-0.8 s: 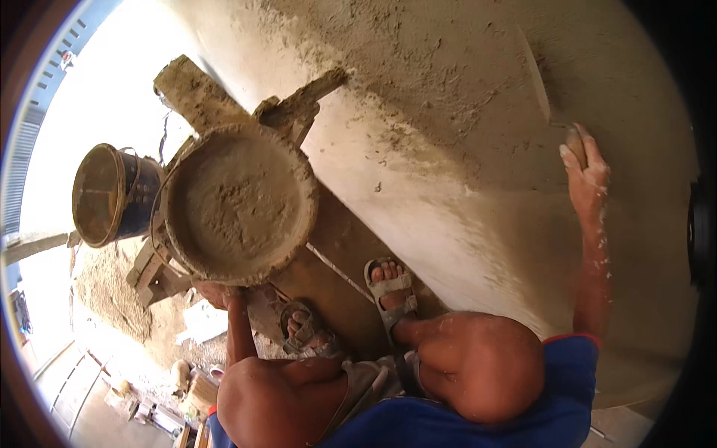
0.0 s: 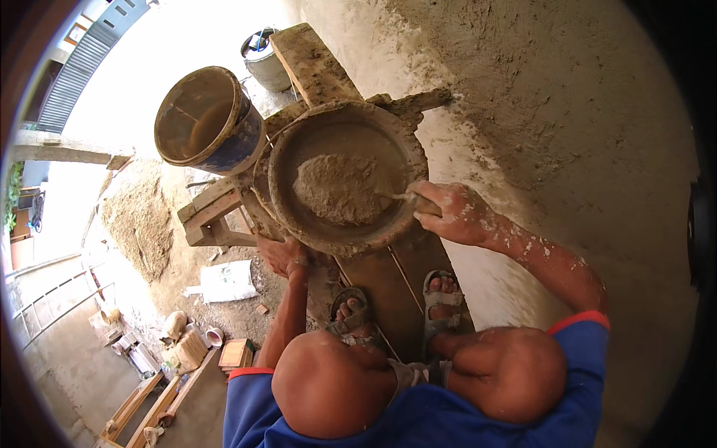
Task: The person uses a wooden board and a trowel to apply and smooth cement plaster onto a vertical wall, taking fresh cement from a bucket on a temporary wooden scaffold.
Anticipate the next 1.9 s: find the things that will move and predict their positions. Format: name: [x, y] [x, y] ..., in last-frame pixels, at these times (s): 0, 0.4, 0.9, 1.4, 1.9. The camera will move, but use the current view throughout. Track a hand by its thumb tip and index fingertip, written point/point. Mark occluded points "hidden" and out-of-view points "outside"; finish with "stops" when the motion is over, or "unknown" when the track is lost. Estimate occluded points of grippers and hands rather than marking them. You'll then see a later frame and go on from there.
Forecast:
metal trowel with wooden handle: [364, 192] [442, 185] [597, 214] [431, 142] [378, 188]
left hand: [286, 237]/[258, 234] [292, 227]/[262, 231] [276, 226]/[254, 228] [293, 226]/[265, 229] [290, 235]/[260, 231]
right hand: [421, 213]/[413, 192] [488, 231]/[490, 202] [593, 254]/[600, 238] [491, 188]/[479, 164] [430, 213]/[421, 191]

